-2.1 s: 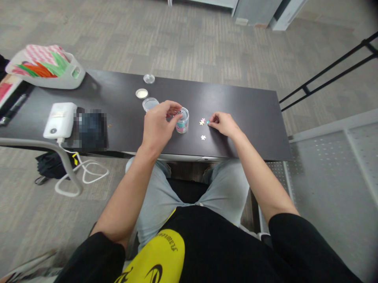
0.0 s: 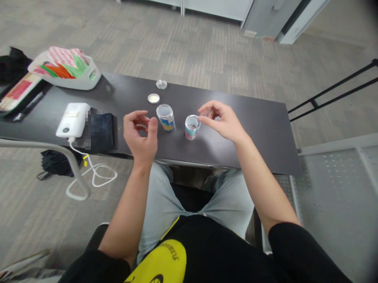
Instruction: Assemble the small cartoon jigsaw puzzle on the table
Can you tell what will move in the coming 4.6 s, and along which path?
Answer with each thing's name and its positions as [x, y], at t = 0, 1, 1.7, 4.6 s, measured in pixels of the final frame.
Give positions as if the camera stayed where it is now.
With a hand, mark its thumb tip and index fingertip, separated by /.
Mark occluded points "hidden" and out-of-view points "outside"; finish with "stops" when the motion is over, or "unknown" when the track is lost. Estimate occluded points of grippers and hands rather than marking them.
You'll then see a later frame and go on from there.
pink and teal puzzle can: [191, 127] [199, 131] [201, 154] [191, 106]
round metal lid with cream inside: [154, 98] [143, 96] [187, 146] [193, 97]
round silver lid: [161, 84] [161, 84] [161, 84] [152, 84]
left hand: [156, 118]/[146, 114] [154, 102]/[143, 89] [196, 156]/[197, 126] [158, 72]/[152, 70]
right hand: [193, 121]/[199, 115] [189, 143]/[193, 129] [188, 166]/[195, 144] [185, 117]/[197, 105]

